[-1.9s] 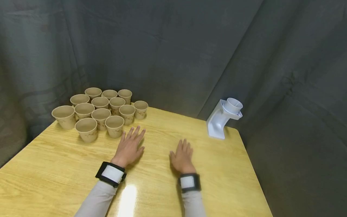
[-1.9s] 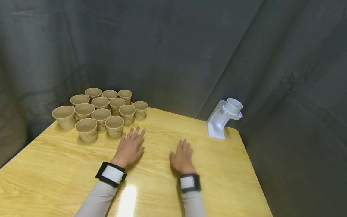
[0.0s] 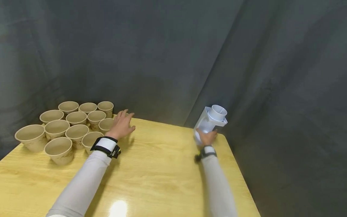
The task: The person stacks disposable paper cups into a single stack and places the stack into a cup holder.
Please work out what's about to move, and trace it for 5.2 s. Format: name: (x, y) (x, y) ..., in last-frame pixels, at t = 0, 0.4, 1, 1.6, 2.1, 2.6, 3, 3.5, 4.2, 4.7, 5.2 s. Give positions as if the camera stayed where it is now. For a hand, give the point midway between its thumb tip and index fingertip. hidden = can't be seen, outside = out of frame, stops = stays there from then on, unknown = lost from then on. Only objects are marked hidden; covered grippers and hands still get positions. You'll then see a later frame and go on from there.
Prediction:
white plastic cup holder: (210, 122) (210, 122) (210, 122) (211, 127) (213, 140) (211, 147) stops
brown paper cup: (124, 121) (124, 122) (125, 124) (138, 132) (155, 145) (166, 154) (169, 154) (167, 153) stops
left hand: (134, 121) (132, 120) (130, 119) (145, 128) (165, 142) (176, 152) (178, 153) (178, 151) (136, 130) (115, 124) (115, 125)
right hand: (209, 130) (209, 124) (208, 123) (208, 125) (208, 137) (206, 143) (205, 144) (206, 150) (180, 159) (167, 153) (166, 153)

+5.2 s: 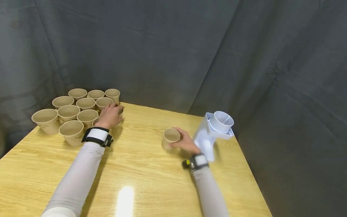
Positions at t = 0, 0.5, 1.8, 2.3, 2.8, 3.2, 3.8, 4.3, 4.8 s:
brown paper cup: (115, 116) (120, 120) (152, 117) (166, 125) (168, 130) (170, 133) (171, 134) (173, 137) (173, 137)
left hand: (122, 112) (126, 114) (155, 112) (168, 120) (174, 127) (176, 130) (178, 132) (179, 135) (179, 137)

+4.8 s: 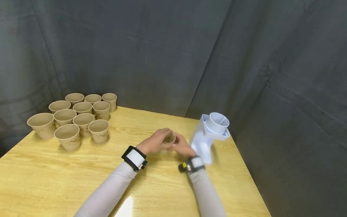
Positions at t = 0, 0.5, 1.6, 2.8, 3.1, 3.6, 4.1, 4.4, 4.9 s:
brown paper cup: (99, 131) (99, 131) (102, 129) (123, 123) (131, 122) (147, 121) (157, 123) (161, 128) (166, 133)
left hand: (175, 139) (162, 127) (112, 122) (123, 119) (134, 117) (150, 118) (160, 121) (167, 124) (172, 130)

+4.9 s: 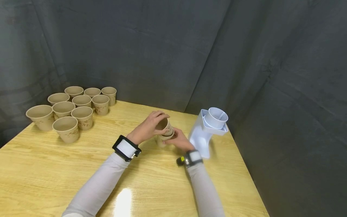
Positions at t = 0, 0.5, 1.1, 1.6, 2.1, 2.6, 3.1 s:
left hand: (171, 125) (175, 127) (176, 132) (173, 131) (154, 126) (122, 112) (99, 108)

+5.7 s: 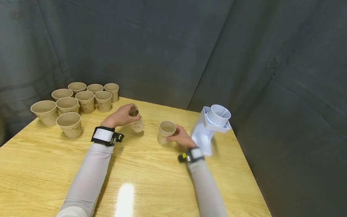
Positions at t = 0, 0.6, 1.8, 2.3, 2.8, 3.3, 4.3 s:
brown paper cup: (136, 121) (151, 109) (167, 124) (169, 125) (170, 126) (170, 129) (167, 127)
left hand: (140, 114) (155, 107) (174, 120) (177, 122) (178, 122) (177, 128) (138, 115)

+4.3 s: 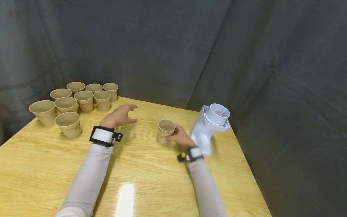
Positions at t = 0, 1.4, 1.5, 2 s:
brown paper cup: (69, 124) (72, 122) (76, 123) (93, 112)
left hand: (137, 114) (79, 117) (81, 116) (96, 105)

